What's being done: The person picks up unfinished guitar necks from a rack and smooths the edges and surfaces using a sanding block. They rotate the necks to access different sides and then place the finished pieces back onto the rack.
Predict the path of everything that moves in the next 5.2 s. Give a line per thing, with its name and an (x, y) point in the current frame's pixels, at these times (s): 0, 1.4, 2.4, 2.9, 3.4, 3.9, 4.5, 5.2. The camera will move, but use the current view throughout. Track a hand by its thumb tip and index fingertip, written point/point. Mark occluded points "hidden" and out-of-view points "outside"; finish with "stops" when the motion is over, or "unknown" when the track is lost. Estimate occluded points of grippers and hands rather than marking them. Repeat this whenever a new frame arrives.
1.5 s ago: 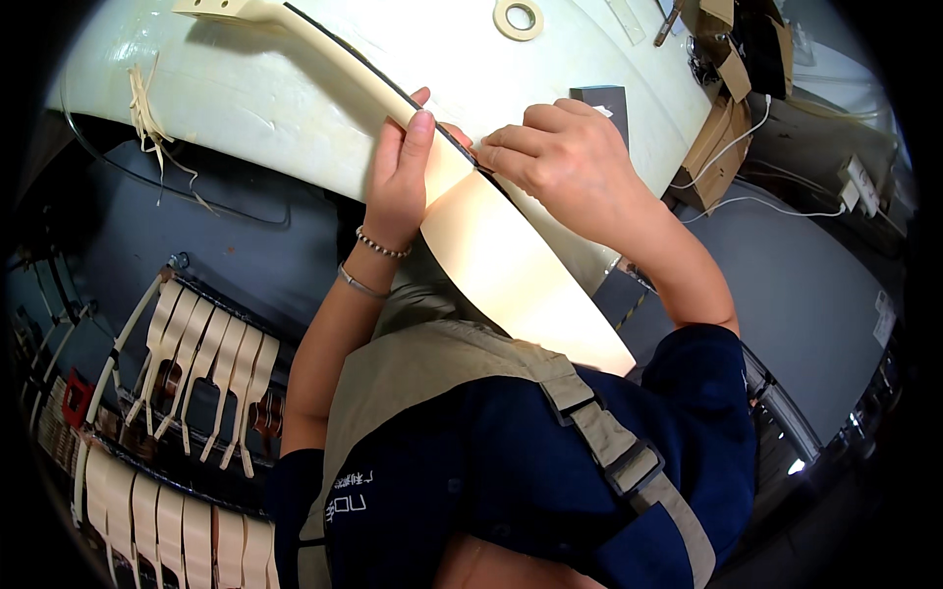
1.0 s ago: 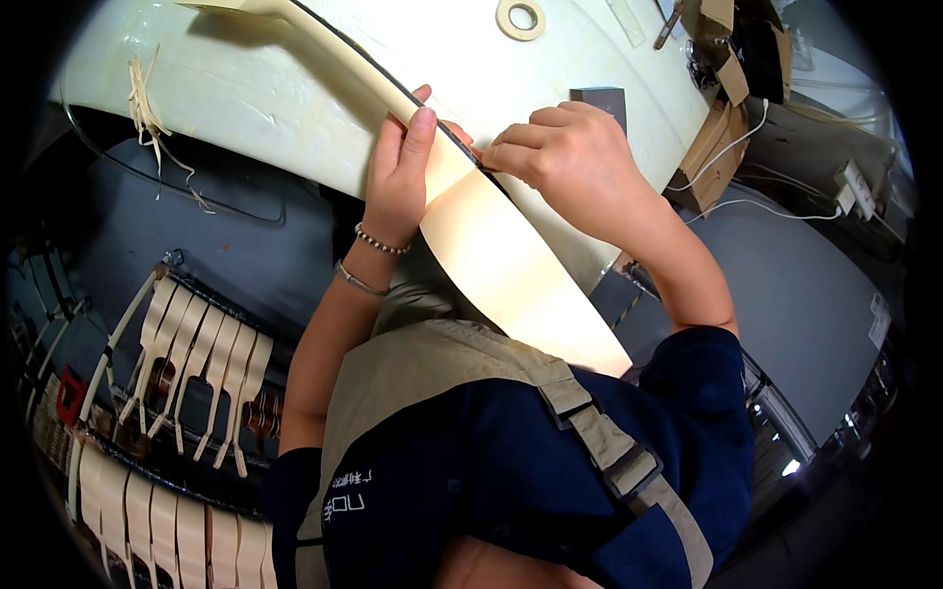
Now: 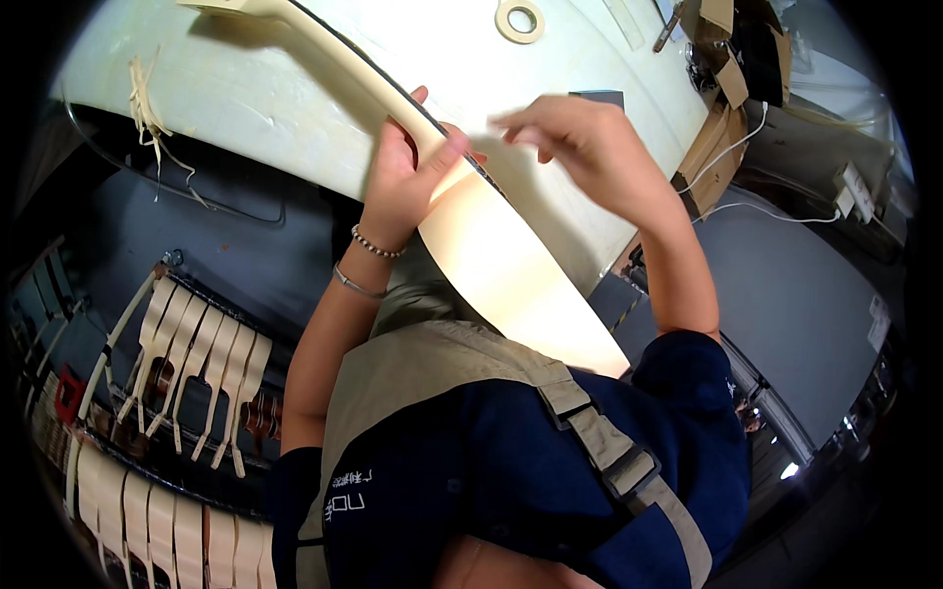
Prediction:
pale wooden guitar with dark fretboard: (457, 191) (460, 191) (458, 198) (454, 198) (444, 202) (440, 203) (452, 197) (465, 197)
gray and blue sanding block: (601, 100) (601, 100) (601, 100) (601, 100) (588, 109) (544, 176) (490, 144) (305, 34)
scraper knife with white wrapped handle: hidden (518, 102) (548, 151) (589, 33) (588, 16) stops
left hand: (454, 135)/(427, 98) (384, 118)/(421, 95) (383, 113)/(417, 91) (451, 143)/(422, 98) (407, 119)/(414, 104) (373, 116)/(416, 100) (379, 116)/(425, 98) (407, 121)/(432, 102)
right hand: (531, 134)/(500, 114) (484, 117)/(473, 108) (514, 163)/(504, 153) (574, 48)/(576, 39) (550, 126)/(583, 68) (520, 153)/(515, 127) (472, 112)/(484, 89) outside

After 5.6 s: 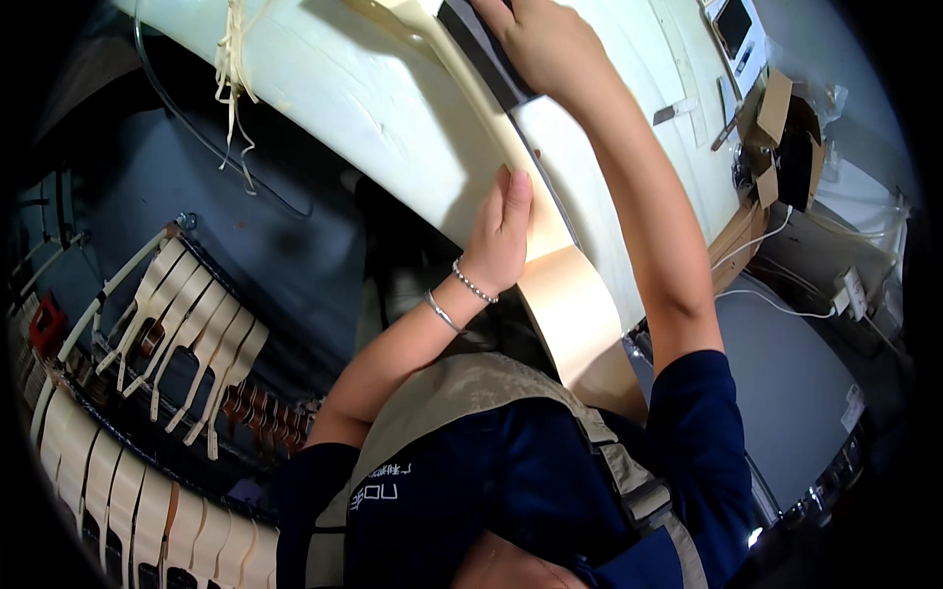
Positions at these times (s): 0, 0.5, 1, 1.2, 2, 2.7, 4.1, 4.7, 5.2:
pale wooden guitar with dark fretboard: (547, 253) (546, 250) (546, 251) (547, 248) (546, 248) (716, 121) (549, 105) (577, 112) (573, 104)
gray and blue sanding block: (486, 53) (603, 238) (525, 87) (584, 201) (616, 247) (758, 238) (640, 287) (632, 158) (638, 141)
left hand: (517, 173)/(537, 170) (514, 169)/(531, 158) (511, 168)/(531, 162) (511, 168)/(533, 160) (510, 163)/(527, 153) unknown
right hand: (482, 3)/(501, 11) (583, 175)/(584, 155) (514, 39)/(527, 41) (571, 143)/(572, 125) (599, 200)/(601, 177) (772, 183)/(754, 162) (602, 240)/(614, 215) (577, 96)/(587, 75) (571, 77)/(586, 58)

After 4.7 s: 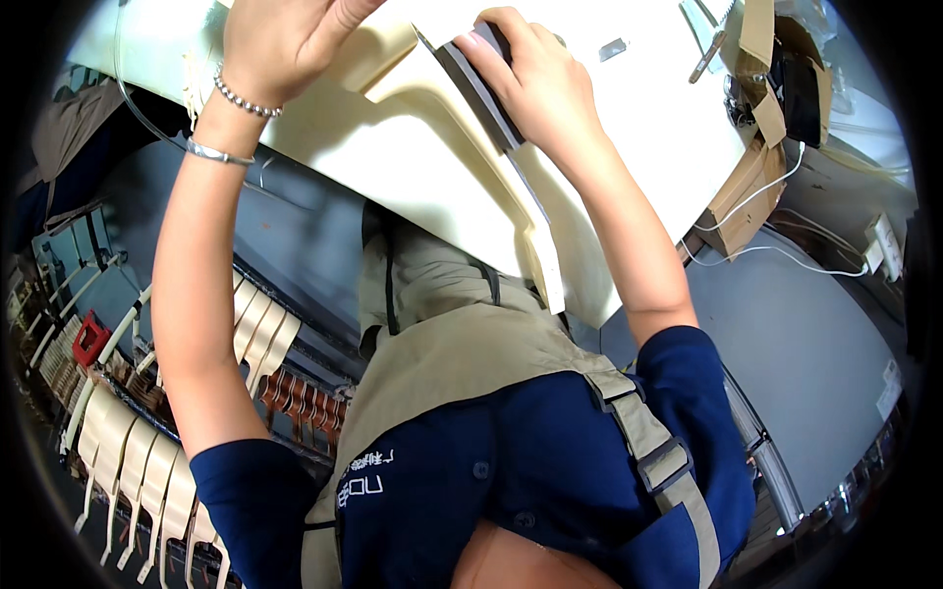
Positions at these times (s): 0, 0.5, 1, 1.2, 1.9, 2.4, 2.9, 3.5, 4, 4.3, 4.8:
pale wooden guitar with dark fretboard: (398, 66) (392, 61) (402, 64) (412, 63) (384, 70) (393, 61) (401, 59) (399, 50) (408, 45) (403, 48) (400, 51)
gray and blue sanding block: (482, 88) (469, 71) (557, 195) (483, 80) (573, 242) (627, 174) stops
scraper knife with white wrapped handle: (620, 47) (620, 47) (620, 47) (620, 47) hidden hidden (612, 53) (436, 43) (426, 50) (421, 45) (434, 60)
right hand: (462, 48)/(488, 26) (442, 33)/(477, 10) (531, 159)/(545, 132) (460, 52)/(481, 35) (552, 202)/(562, 175) (632, 137)/(635, 131) (618, 47)/(620, 41) (464, 37)/(446, 35) (458, 42)/(456, 43) (459, 40)/(459, 43) (465, 45)/(467, 50)

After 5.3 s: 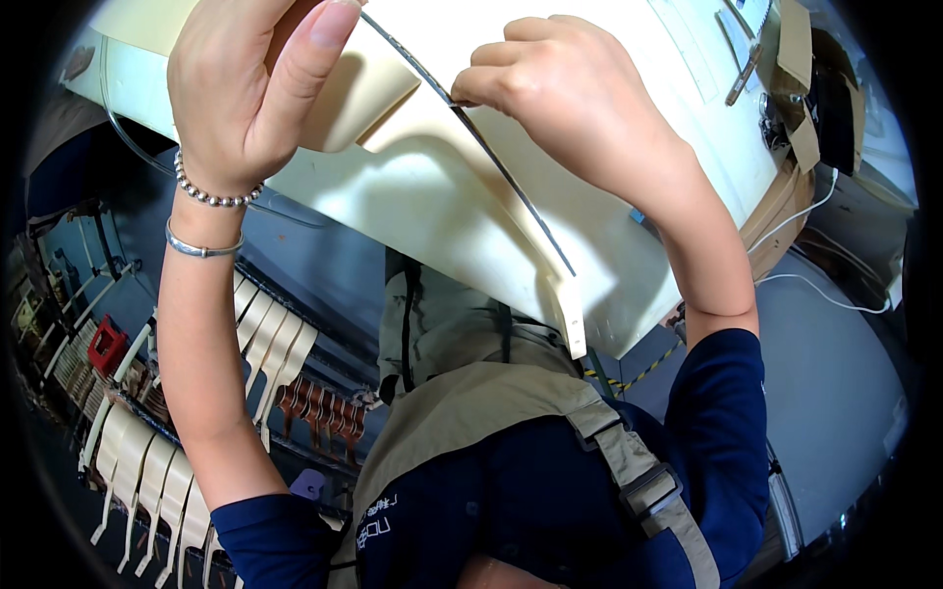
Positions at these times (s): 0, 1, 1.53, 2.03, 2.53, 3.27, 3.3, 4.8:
pale wooden guitar with dark fretboard: (392, 110) (389, 114) (405, 60) (272, 351) (279, 422) (360, 104) (354, 91) (330, 135)
scraper knife with white wrapped handle: (461, 103) (544, 109) (636, 90) (636, 90) (636, 90) (636, 90) (641, 94) (493, 51)
left hand: (339, 8)/outside (374, 3)/outside (453, 147)/(486, 120) (336, 342)/(306, 337) (319, 413)/(296, 414) (443, 127)/(453, 123) (439, 120)/(450, 117) (266, 32)/(270, 10)
right hand: (494, 84)/(494, 87) (579, 99)/(554, 94) (544, 252)/(549, 184) (484, 358)/(436, 321) (420, 423)/(370, 396) (609, 153)/(613, 133) (629, 131)/(638, 115) (452, 74)/(445, 66)

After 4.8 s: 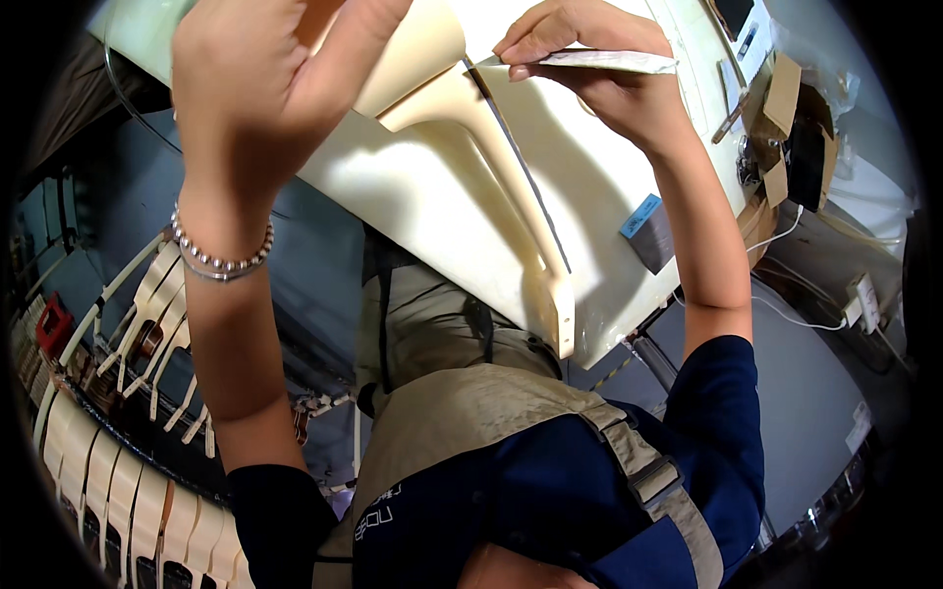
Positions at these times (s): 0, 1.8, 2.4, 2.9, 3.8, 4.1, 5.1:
pale wooden guitar with dark fretboard: (424, 88) (432, 90) (446, 75) (430, 54) (360, 554) outside (309, 560)
scraper knife with white wrapped handle: (582, 60) (588, 109) (678, 130) (685, 110) stops
left hand: outside outside outside (515, 232)/(570, 218) outside outside outside
right hand: (525, 70)/(524, 61) (530, 115)/(534, 106) (649, 129)/(649, 114) (541, 276)/(554, 204) (300, 317)/(306, 313) (262, 385)/(269, 376) (392, 266)/(390, 247)

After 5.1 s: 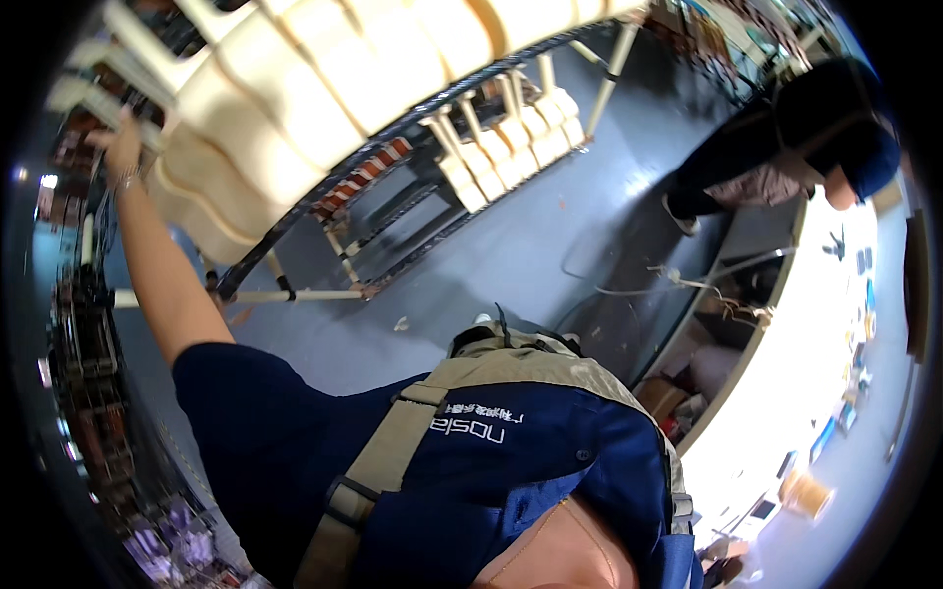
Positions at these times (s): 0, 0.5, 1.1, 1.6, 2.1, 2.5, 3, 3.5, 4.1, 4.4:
pale wooden guitar with dark fretboard: (184, 184) (188, 145) hidden hidden hidden hidden hidden hidden hidden hidden
pale wooden guitar with light fretboard: (551, 115) (551, 115) (551, 115) (544, 112) (575, 113) (688, 162) (708, 299) (719, 275) (738, 268) (730, 289)
left hand: (127, 108)/(94, 124) (550, 155)/(551, 151) (541, 53)/(536, 68) (554, 71)/(537, 60) (583, 94)/(579, 82) (699, 26)/(706, 40) (781, 141)/(789, 160) (798, 271)/(790, 260) (795, 262)/(790, 270) (809, 291)/(805, 285)
right hand: (599, 381)/(603, 376) (620, 391)/(625, 385) (579, 379)/(584, 381) (570, 370)/(578, 373) (577, 365)/(583, 368) (672, 334)/(672, 333) (747, 433)/(742, 407) (746, 445)/(748, 410) (761, 457)/(753, 421) (746, 470)/(744, 430)

